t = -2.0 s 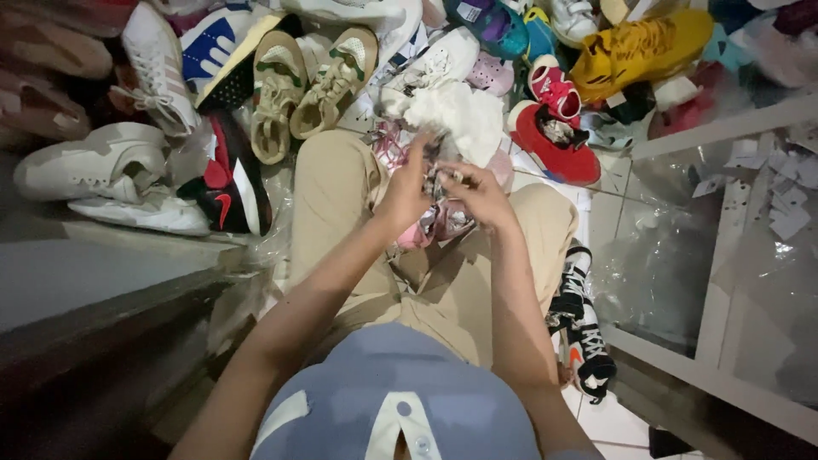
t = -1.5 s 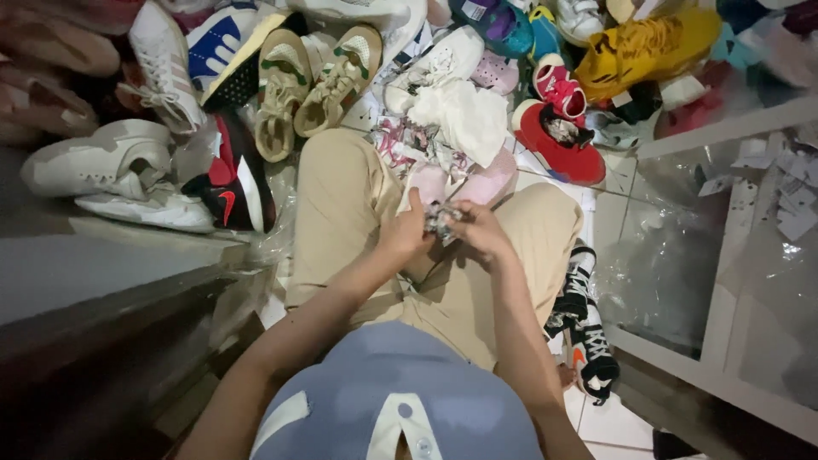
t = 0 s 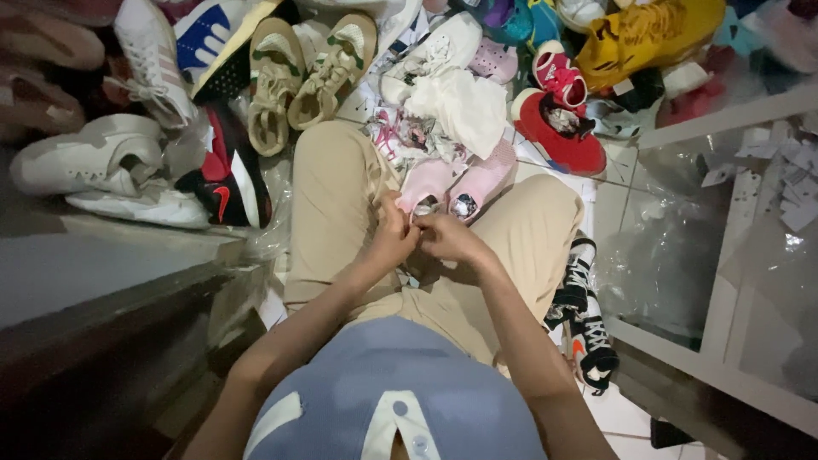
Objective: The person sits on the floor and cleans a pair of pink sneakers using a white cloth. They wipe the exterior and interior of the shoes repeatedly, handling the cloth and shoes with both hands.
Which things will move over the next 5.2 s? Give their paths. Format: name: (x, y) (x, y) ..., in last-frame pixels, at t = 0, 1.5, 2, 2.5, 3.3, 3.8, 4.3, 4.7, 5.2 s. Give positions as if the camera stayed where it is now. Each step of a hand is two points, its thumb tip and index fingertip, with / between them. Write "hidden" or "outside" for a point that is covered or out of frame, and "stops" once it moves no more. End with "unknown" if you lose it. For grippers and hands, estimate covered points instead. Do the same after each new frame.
large crumpled newspaper piece: (412, 135) (440, 131) (456, 163) (460, 172) (427, 165) (424, 207) (451, 193) (429, 204) (428, 224)
left hand: (411, 226)/(398, 196) (417, 226)/(408, 201) (445, 179)/(438, 144) (448, 187)/(447, 161) (423, 167)/(419, 154) (320, 100)/(317, 83) (440, 172)/(438, 170) (415, 132)/(410, 151) (436, 161)/(424, 162)
right hand: (424, 246)/(413, 232) (453, 140)/(457, 143) (490, 164)/(499, 160) (475, 168)/(482, 156) (446, 194)/(435, 175) (459, 234)/(445, 214) (464, 202)/(456, 194) (445, 219)/(428, 208) (427, 192)/(425, 184)

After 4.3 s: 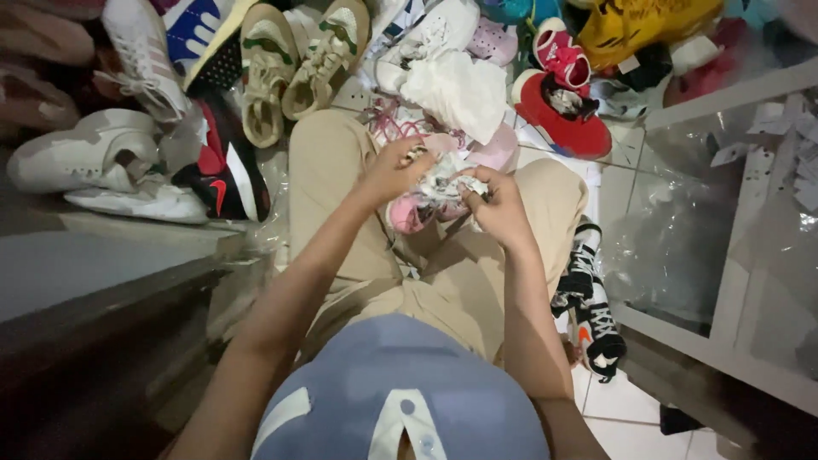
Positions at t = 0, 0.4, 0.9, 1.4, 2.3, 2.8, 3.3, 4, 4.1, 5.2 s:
pink slip-on sneaker: (417, 198) (417, 198) (417, 198) (417, 198) (417, 198) (417, 198) (417, 198) (417, 198) (417, 198) (422, 167)
large crumpled newspaper piece: (446, 179) (425, 190) (426, 211) (408, 189) (431, 192) (414, 229) (445, 270) (528, 136) (520, 150) (459, 162)
torn newspaper scrap: hidden hidden hidden hidden hidden hidden (410, 224) (338, 146) (359, 163) (433, 199)
left hand: (436, 158)/(434, 156) (410, 117)/(406, 137) (433, 147)/(421, 148) (429, 118)/(428, 108) (435, 131)/(424, 133) (440, 183)/(425, 209) (445, 217)/(444, 220) (324, 102)/(326, 106) (333, 124)/(353, 136) (426, 217)/(407, 199)
right hand: (461, 188)/(453, 180) (442, 206)/(424, 195) (422, 178)/(422, 171) (407, 169)/(415, 187) (430, 181)/(425, 180) (412, 216)/(434, 240) (481, 250)/(467, 247) (559, 134)/(545, 146) (513, 146)/(520, 143) (425, 202)/(431, 196)

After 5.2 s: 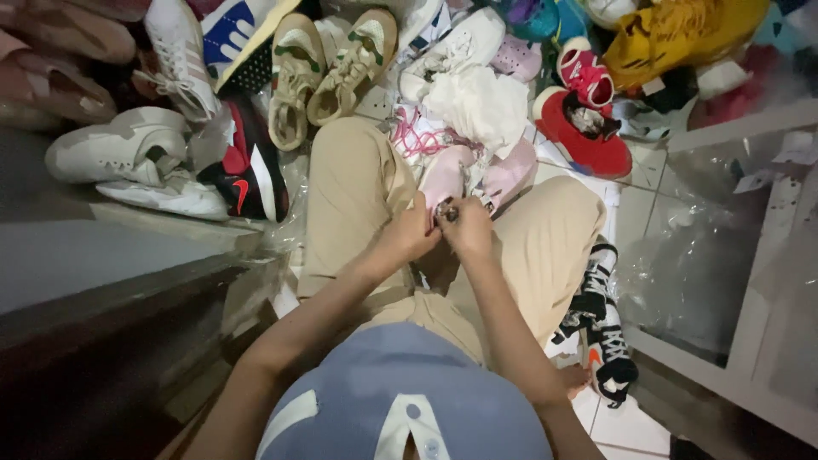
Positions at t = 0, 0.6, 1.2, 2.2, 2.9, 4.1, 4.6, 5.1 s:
torn newspaper scrap: (449, 212) (445, 211) (438, 211) (439, 208) (434, 209) stops
left hand: (441, 230)/(423, 211) (432, 229)/(424, 208) (433, 220)/(423, 196) (429, 225)/(418, 197) (425, 223)/(415, 203) (423, 221)/(414, 194) (422, 222)/(411, 192) (425, 229)/(414, 206)
right hand: (440, 214)/(446, 210) (435, 215)/(440, 209) (443, 225)/(433, 198) (427, 222)/(425, 214) (432, 208)/(428, 204) (433, 211)/(431, 194) (439, 218)/(429, 204) (435, 208)/(442, 202)

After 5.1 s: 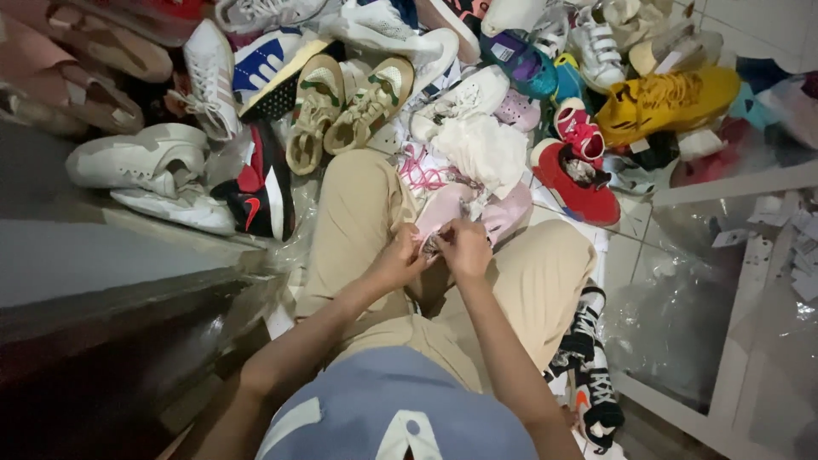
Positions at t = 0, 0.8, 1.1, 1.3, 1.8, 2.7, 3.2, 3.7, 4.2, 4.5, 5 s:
pink slip-on sneaker: (440, 215) (442, 220) (443, 219) (442, 220) (458, 186) (456, 185) (453, 180) (453, 174) (447, 183) stops
torn newspaper scrap: (433, 243) (436, 235) (437, 234) (439, 228) (451, 221) (445, 215) (434, 194) stops
left hand: (428, 259)/(419, 236) (415, 250)/(407, 231) (420, 247)/(409, 225) (424, 240)/(413, 216) (438, 242)/(434, 235) (440, 233)/(450, 203) (418, 207)/(437, 179) (445, 215)/(454, 194) (449, 271)/(469, 245) (450, 280)/(463, 264) (452, 278)/(455, 265)
right hand: (438, 240)/(444, 235) (432, 246)/(425, 245) (429, 275)/(423, 249) (431, 258)/(423, 248) (500, 235)/(502, 222) (543, 236)/(556, 222) (477, 246)/(491, 216) (471, 240)/(486, 215) (474, 240)/(489, 209) (478, 232)/(488, 211) (457, 253)/(477, 214)

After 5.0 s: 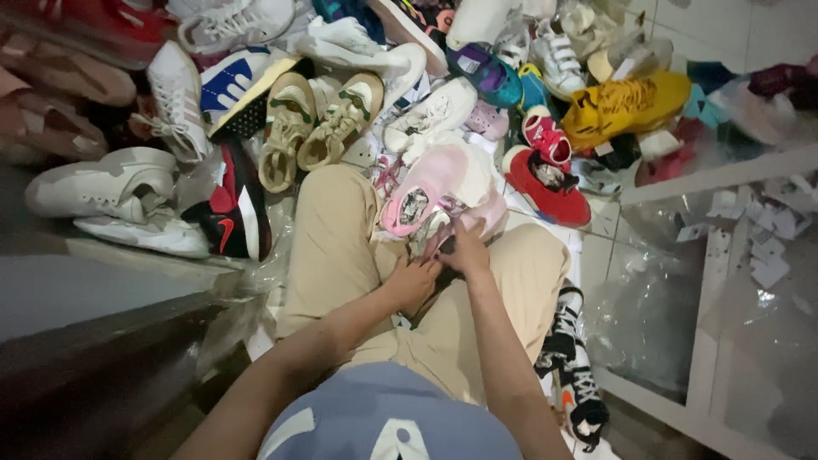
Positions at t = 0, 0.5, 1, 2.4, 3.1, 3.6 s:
large crumpled newspaper piece: (437, 224) (437, 224) (437, 224) (465, 241) (453, 254) (454, 253)
left hand: (435, 286)/(437, 272) (436, 286)/(437, 273) (425, 296)/(433, 277) (460, 270)/(444, 228) (422, 282)/(437, 260) (425, 292)/(439, 261)
right hand: (439, 260)/(456, 220) (457, 249)/(458, 224) (450, 247)/(462, 223) (463, 230)/(465, 234) (451, 260)/(446, 261) (446, 255)/(449, 239)

